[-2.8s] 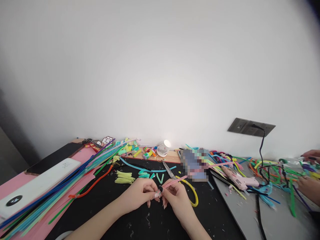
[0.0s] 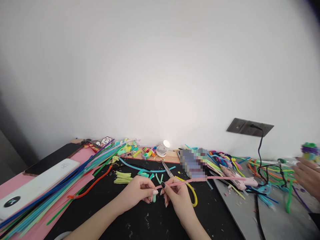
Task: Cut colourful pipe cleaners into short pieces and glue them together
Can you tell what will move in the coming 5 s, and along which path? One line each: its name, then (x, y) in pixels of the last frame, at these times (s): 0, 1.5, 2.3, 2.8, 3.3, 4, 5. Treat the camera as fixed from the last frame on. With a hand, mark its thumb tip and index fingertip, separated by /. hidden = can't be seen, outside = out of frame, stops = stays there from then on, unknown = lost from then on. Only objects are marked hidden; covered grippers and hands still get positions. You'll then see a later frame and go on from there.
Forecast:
pink pipe cleaner: (193, 180) (184, 174) (185, 177) (186, 177) (196, 187) (190, 195) (190, 187)
left hand: (158, 191)/(155, 195) (160, 195)/(157, 197) (159, 195)/(155, 198) (159, 196)/(154, 205) (156, 179)/(151, 188) (153, 173)/(152, 181) (154, 185)/(156, 184)
right hand: (163, 182)/(166, 189) (161, 183)/(163, 188) (159, 184)/(163, 191) (158, 187)/(162, 193) (165, 181)/(169, 190) (155, 190)/(158, 201) (163, 183)/(167, 193)

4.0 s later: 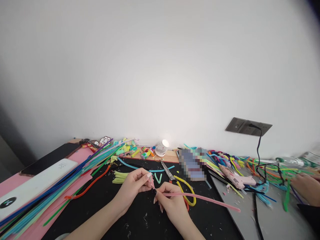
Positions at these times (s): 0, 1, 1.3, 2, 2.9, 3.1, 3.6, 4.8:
pink pipe cleaner: (189, 195) (189, 186) (189, 183) (175, 182) (180, 183) (179, 184) (178, 186) (174, 181)
left hand: (152, 173)/(151, 181) (153, 185)/(155, 184) (155, 184)/(158, 178) (155, 186)/(157, 187) (154, 175)/(155, 183) (153, 174)/(154, 184) (155, 178)/(152, 187) (158, 202)/(154, 203)
right hand: (154, 190)/(157, 200) (162, 183)/(165, 193) (166, 180)/(169, 190) (166, 180)/(170, 189) (161, 182)/(161, 191) (159, 184)/(161, 191) (157, 186)/(160, 194) (163, 184)/(169, 197)

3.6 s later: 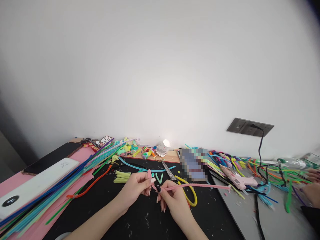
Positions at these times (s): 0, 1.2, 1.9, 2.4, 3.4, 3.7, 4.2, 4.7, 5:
pink pipe cleaner: (179, 186) (175, 181) (177, 181) (176, 181) (170, 184) (168, 185) (167, 184) (165, 185) (163, 185)
left hand: (156, 178)/(153, 187) (159, 202)/(156, 203) (158, 188)/(158, 193) (157, 187)/(156, 195) (162, 203)/(157, 212) (161, 200)/(156, 209) (156, 177)/(155, 184) (156, 181)/(157, 179) (155, 180)/(154, 181)
right hand: (158, 186)/(161, 194) (164, 184)/(170, 197) (166, 180)/(168, 195) (166, 179)/(168, 195) (160, 187)/(164, 202) (158, 187)/(160, 201) (168, 181)/(171, 194) (167, 181)/(170, 193) (166, 182)/(169, 195)

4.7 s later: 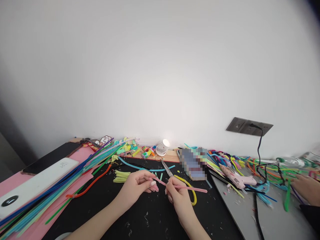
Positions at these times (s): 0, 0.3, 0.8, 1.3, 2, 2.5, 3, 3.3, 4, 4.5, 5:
pink pipe cleaner: (165, 184) (163, 185) (163, 181) (157, 182) (155, 187) (157, 199) (161, 190) (160, 186) (155, 192) (155, 197) (155, 197)
left hand: (155, 181)/(156, 179) (155, 179)/(153, 181) (152, 171)/(153, 172) (151, 171)/(155, 176) (157, 179)/(151, 188) (159, 213)/(154, 216) (161, 197)/(156, 203) (159, 190)/(158, 199) (157, 199)/(160, 181) (158, 200)/(158, 204) (157, 198)/(154, 208)
right hand: (166, 181)/(169, 193) (165, 181)/(168, 195) (168, 179)/(170, 192) (161, 183)/(161, 195) (161, 182)/(162, 196) (161, 186)/(165, 202) (165, 181)/(169, 195) (165, 180)/(167, 195) (159, 187)/(160, 200) (162, 188)/(164, 199) (157, 189)/(159, 201)

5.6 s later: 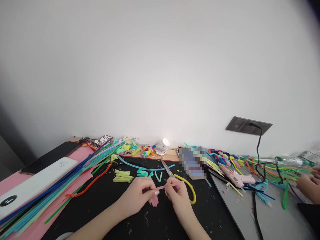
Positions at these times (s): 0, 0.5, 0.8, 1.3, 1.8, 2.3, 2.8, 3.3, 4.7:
pink pipe cleaner: (154, 198) (155, 187) (155, 187) (152, 183) (152, 175) (148, 175) (152, 184) (153, 196) (150, 178)
left hand: (159, 190)/(156, 202) (157, 181)/(156, 179) (156, 180)/(157, 182) (154, 174)/(152, 176) (155, 175)/(157, 182) (155, 177)/(153, 185) (160, 190)/(154, 196) (157, 206)/(152, 211) (156, 179)/(152, 186)
right hand: (164, 182)/(169, 193) (164, 181)/(169, 193) (163, 182)/(168, 194) (165, 179)/(167, 192) (162, 181)/(161, 192) (157, 190)/(155, 198) (163, 181)/(165, 192) (158, 188)/(165, 200) (172, 178)/(170, 178)

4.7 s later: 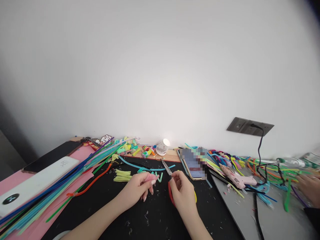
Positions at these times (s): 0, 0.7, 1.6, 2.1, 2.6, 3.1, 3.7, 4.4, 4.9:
pink pipe cleaner: (151, 178) (145, 167) (145, 169) (146, 173) (147, 175) (149, 176) (155, 184) (156, 185) (148, 167)
scissors with red and yellow handles: (171, 175) (170, 171) (162, 186) (162, 187) (164, 188) (166, 184) (167, 182) (168, 180) (170, 178)
left hand: (157, 179)/(153, 186) (146, 165)/(147, 169) (148, 167)/(145, 176) (150, 170)/(146, 179) (150, 173)/(147, 181) (151, 171)/(148, 181) (158, 185)/(157, 186) (157, 180)/(155, 184) (149, 169)/(148, 171)
right hand: (173, 178)/(171, 178) (177, 187)/(178, 176) (166, 198)/(171, 199) (166, 196)/(173, 200) (170, 199)/(176, 201) (170, 194)/(176, 198) (161, 194)/(163, 192) (161, 187)/(164, 188) (170, 181)/(167, 193)

